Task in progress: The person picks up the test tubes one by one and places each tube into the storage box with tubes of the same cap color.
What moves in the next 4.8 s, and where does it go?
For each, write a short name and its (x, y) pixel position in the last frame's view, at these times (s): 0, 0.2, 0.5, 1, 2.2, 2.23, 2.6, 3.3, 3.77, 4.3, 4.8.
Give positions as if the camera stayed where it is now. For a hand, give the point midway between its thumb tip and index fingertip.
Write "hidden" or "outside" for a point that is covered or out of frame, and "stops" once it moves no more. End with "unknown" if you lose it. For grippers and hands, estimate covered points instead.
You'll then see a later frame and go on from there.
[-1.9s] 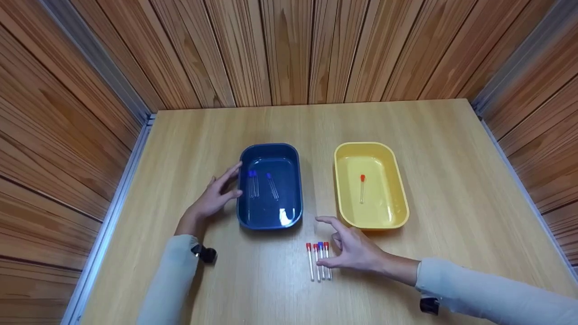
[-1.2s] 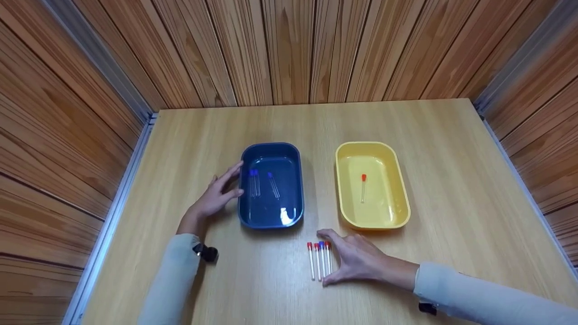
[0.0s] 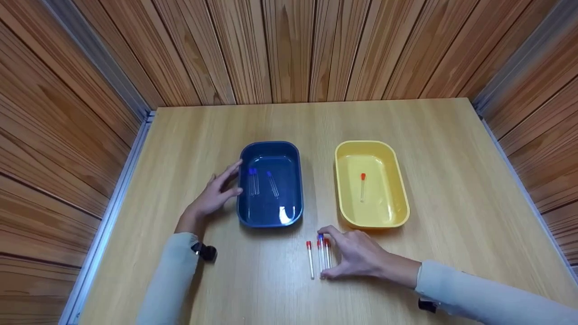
blue-capped test tube: (322, 254) (322, 251) (323, 244) (315, 229) (296, 197) (295, 197) (286, 187) (273, 169) (268, 165) (258, 164) (258, 166)
right hand: (324, 255) (324, 253) (323, 246) (316, 231) (297, 198) (296, 197) (287, 186) (275, 170) (271, 165) (261, 164) (262, 167)

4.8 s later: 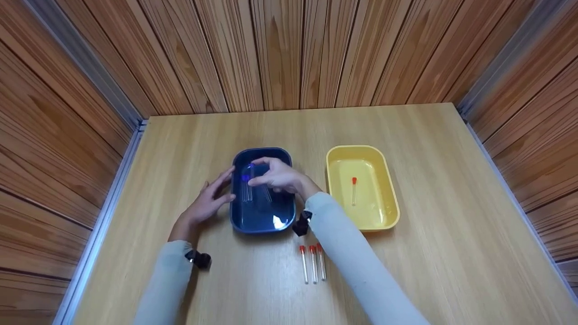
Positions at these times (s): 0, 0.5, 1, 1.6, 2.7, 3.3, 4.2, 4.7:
blue-capped test tube: (251, 172) (252, 179) (252, 183) stops
right hand: (255, 173) (255, 179) (255, 183) (256, 186) (255, 181) (253, 179) (251, 188) (256, 199)

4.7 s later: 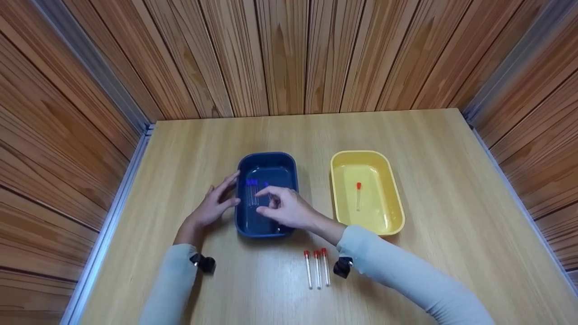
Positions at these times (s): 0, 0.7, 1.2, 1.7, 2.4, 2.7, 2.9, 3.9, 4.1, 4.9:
right hand: (260, 203) (272, 210) (285, 213) (299, 207) (327, 192) (344, 183) (352, 180) (391, 175) (396, 175) (398, 180)

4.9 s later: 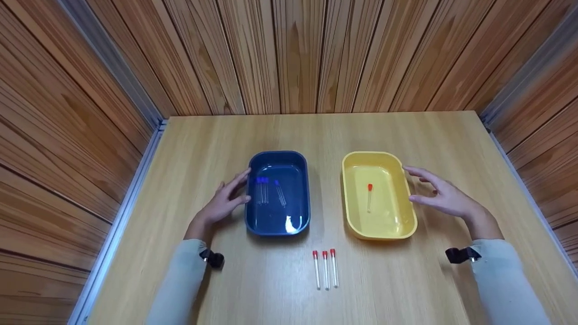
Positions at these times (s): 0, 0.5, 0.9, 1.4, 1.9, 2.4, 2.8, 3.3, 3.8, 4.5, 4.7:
left hand: (254, 182) (254, 182) (254, 182) (254, 182) (254, 175) (274, 185) (295, 202) (318, 221) (339, 246) (333, 269) (327, 270)

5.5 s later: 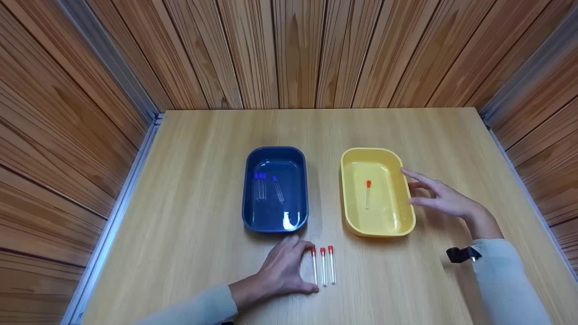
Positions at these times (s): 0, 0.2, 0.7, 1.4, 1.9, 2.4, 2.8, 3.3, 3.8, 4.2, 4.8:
red-capped test tube: (314, 266) (315, 266) (323, 265) (338, 251) (345, 221) (356, 201) (370, 190) (377, 180) (386, 174) (389, 177) (391, 188)
left hand: (322, 267) (323, 267) (330, 263) (345, 250) (352, 221) (362, 201) (376, 191) (384, 181) (392, 175) (395, 180) (398, 189)

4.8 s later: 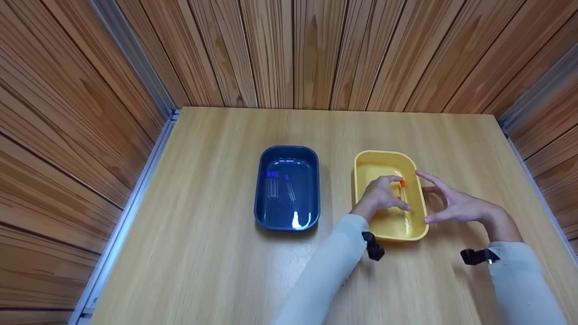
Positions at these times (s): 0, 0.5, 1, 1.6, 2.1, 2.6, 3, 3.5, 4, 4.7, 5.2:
left hand: (411, 194) (411, 199) (410, 199) (411, 191) (419, 191) (413, 201) (403, 222) (378, 239) (352, 253) (340, 264) (341, 268)

